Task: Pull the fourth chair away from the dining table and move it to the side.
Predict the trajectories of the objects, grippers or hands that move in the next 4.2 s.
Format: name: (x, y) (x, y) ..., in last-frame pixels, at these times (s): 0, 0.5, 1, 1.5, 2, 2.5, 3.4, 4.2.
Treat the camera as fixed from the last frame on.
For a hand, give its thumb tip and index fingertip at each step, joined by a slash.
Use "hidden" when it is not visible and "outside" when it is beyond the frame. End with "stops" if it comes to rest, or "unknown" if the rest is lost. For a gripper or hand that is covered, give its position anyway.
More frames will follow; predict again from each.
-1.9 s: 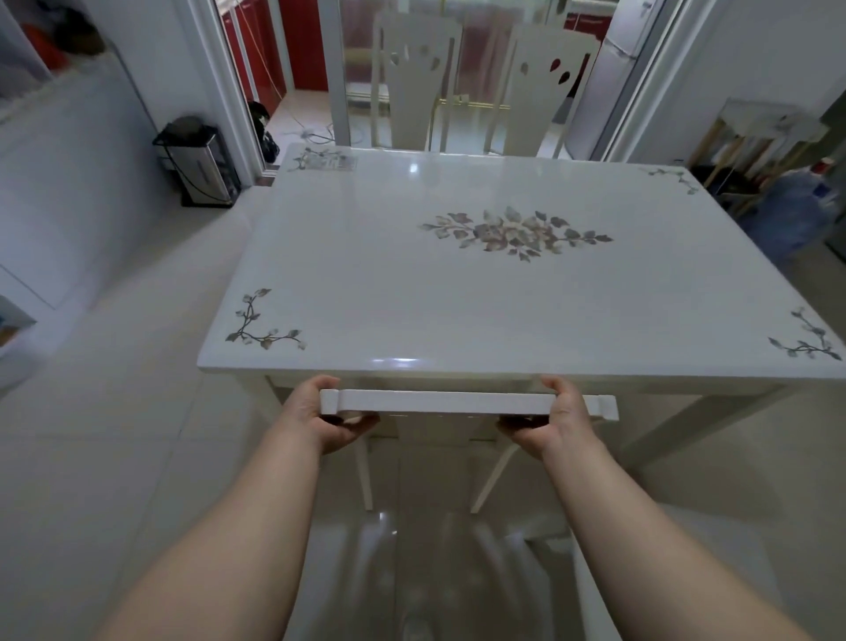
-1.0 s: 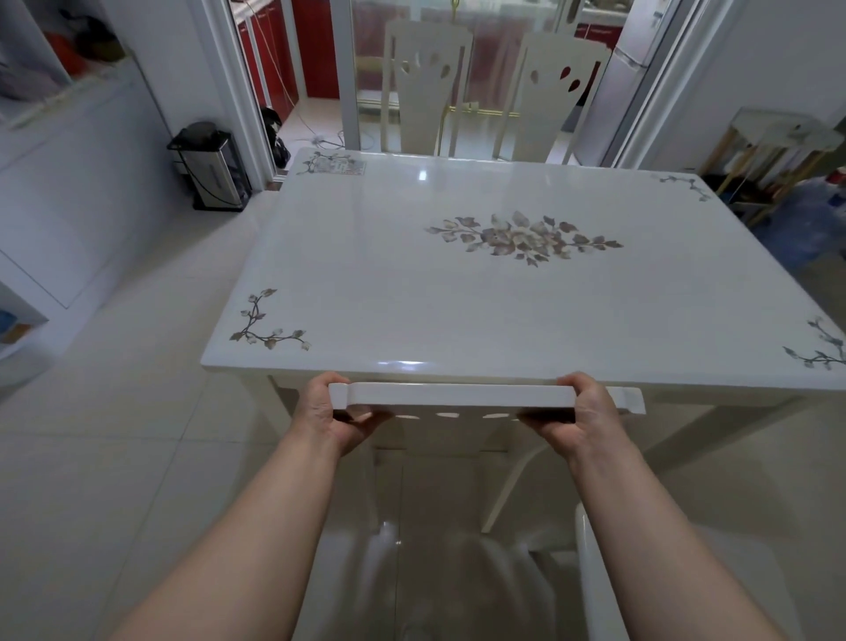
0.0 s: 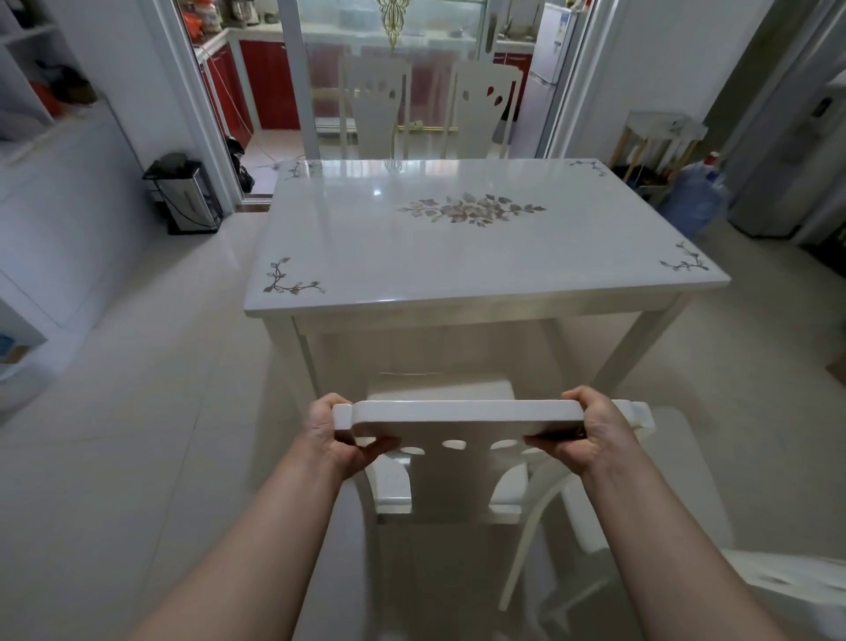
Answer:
white dining chair with cut-out backrest: (452, 469) (460, 514) (459, 534) (459, 547) (459, 563) (461, 579) (467, 572) (487, 604)
left hand: (359, 413)/(374, 408) (368, 500)/(386, 493) (368, 550)/(376, 540) (375, 579)/(382, 582) outside outside outside outside
right hand: (555, 399)/(554, 401) (588, 473)/(583, 470) (597, 522)/(598, 523) (594, 548)/(598, 549) (614, 613)/(617, 609) outside (625, 631)/(624, 629) outside

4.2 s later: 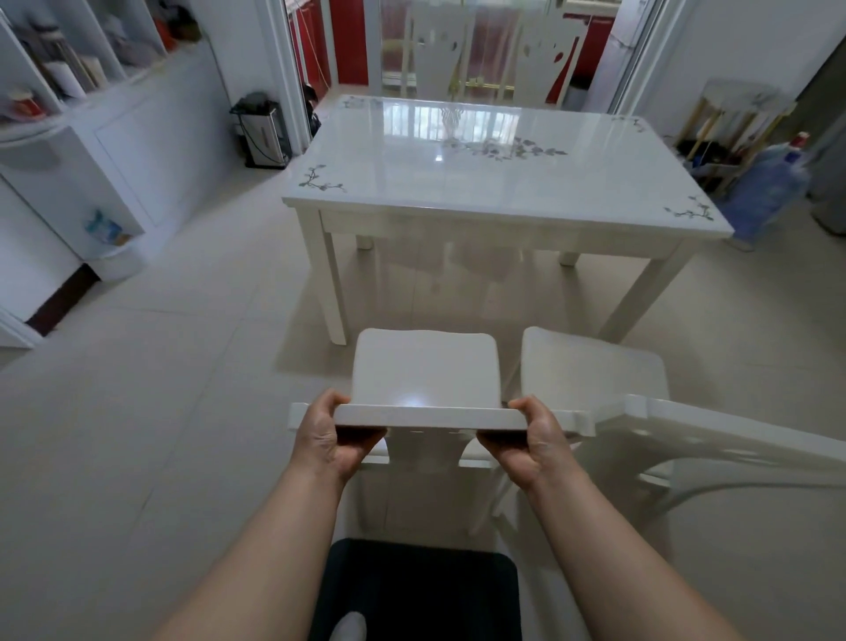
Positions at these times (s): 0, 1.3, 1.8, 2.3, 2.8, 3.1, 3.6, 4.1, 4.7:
white dining chair with cut-out backrest: (628, 443) (628, 443) (628, 443) (636, 441) (637, 442) (646, 441) (653, 467) (659, 475) (646, 470)
left hand: (360, 402)/(363, 401) (461, 420)/(462, 438) (628, 431)/(602, 468) (672, 387)/(661, 406) (665, 406)/(658, 404) (674, 402)/(672, 404) (684, 447)/(688, 448) (687, 447)/(691, 460) (512, 408)/(496, 429)
right hand: (499, 405)/(497, 400) (554, 432)/(545, 438) (709, 440)/(684, 459) (811, 421)/(813, 432) (786, 431)/(792, 427) (818, 421)/(827, 421) (839, 458)/outside (821, 469)/(836, 473) (602, 448)/(579, 454)

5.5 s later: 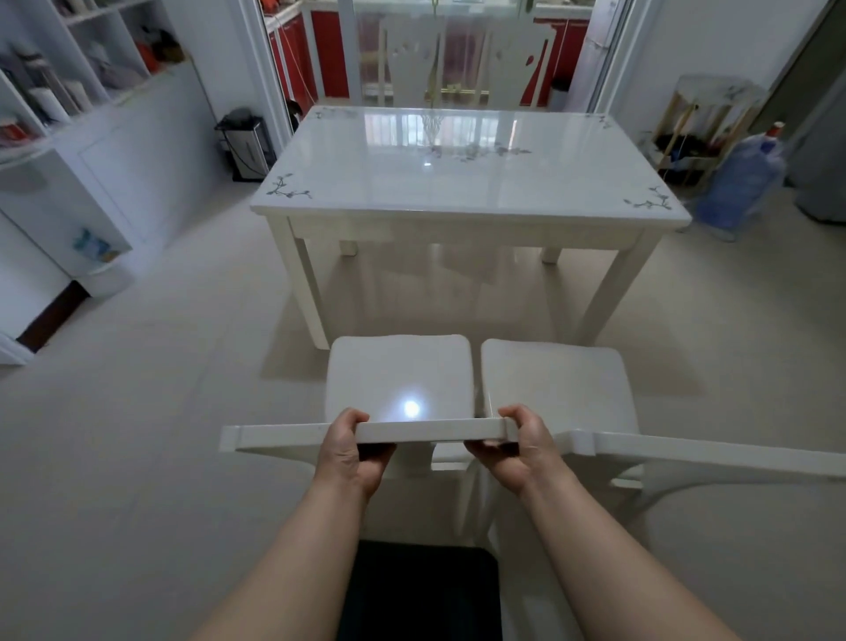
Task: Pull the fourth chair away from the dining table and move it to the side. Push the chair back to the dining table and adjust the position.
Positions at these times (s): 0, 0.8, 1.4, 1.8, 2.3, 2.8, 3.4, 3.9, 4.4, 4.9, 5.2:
white dining chair with cut-out backrest: (397, 443) (390, 446) (390, 448) (388, 448) (386, 450) (391, 453) (373, 384) stops
white dining chair with cut-out backrest: (588, 456) (601, 455) (611, 456) (607, 457) (606, 459) (605, 453) (589, 417) stops
left hand: (377, 417)/(376, 412) (467, 416)/(466, 427) (491, 428)/(491, 430) (492, 433)/(490, 433) (491, 437)/(489, 434) (527, 429)/(531, 440) (691, 460)/(703, 475) outside outside outside outside
right hand: (492, 413)/(491, 417) (580, 405)/(565, 424) (579, 436)/(587, 437) (579, 436)/(587, 437) (582, 441)/(592, 441) (596, 422)/(593, 432) (839, 503)/(799, 501) outside outside outside outside

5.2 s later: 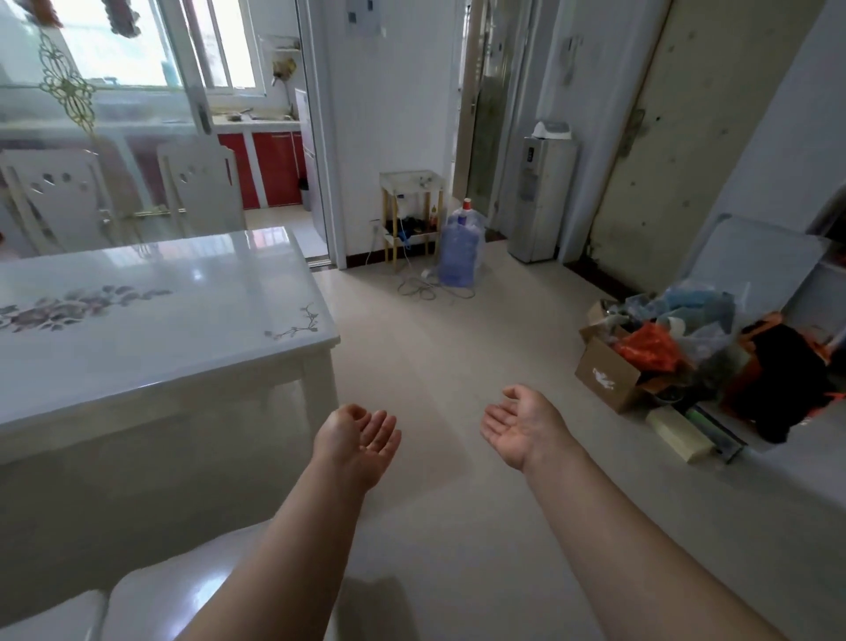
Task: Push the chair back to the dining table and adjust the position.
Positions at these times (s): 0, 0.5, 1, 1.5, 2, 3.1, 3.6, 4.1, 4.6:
left hand: (368, 416)/(383, 409) (436, 321)/(439, 322) (398, 226)/(402, 231) (373, 195)/(375, 201) (358, 168)/(359, 174) (283, 143)/(283, 148) (266, 135)/(268, 135) (243, 138)/(245, 147) (230, 148)/(234, 158)
right hand: (500, 393)/(488, 402) (524, 300)/(513, 313) (464, 217)/(459, 231) (421, 188)/(418, 201) (395, 161)/(392, 173) (305, 136)/(303, 145) (277, 129)/(276, 137) (246, 127)/(248, 126) (217, 135)/(216, 145)

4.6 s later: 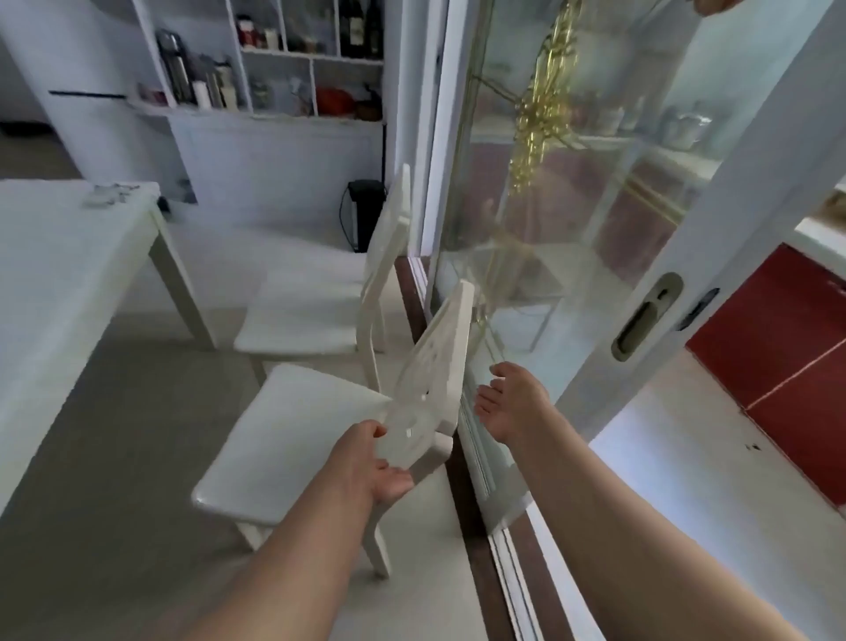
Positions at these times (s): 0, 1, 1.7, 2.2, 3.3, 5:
white dining chair with cut-out backrest: (370, 426) (375, 429) (367, 429) (361, 426) (386, 424) (408, 418)
left hand: (395, 434)/(398, 456) (422, 438)/(419, 443) (425, 443)/(426, 441) (422, 440)/(419, 438) (496, 387)/(488, 385) (433, 323)/(417, 342)
right hand: (489, 374)/(480, 384) (434, 341)/(437, 348) (434, 350)/(434, 349) (436, 344)/(436, 338) (470, 310)/(459, 307) (467, 239)/(461, 243)

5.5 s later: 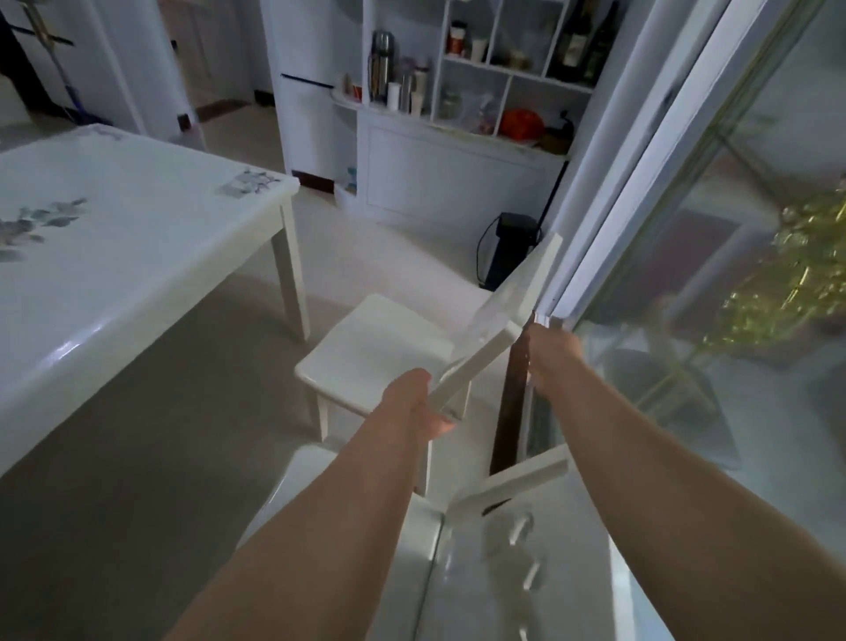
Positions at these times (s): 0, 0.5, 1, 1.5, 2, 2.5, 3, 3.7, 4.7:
white dining chair with cut-out backrest: (430, 359) (437, 353) (440, 361) (441, 360) (441, 363) (464, 391) (476, 410) (490, 416) (497, 407)

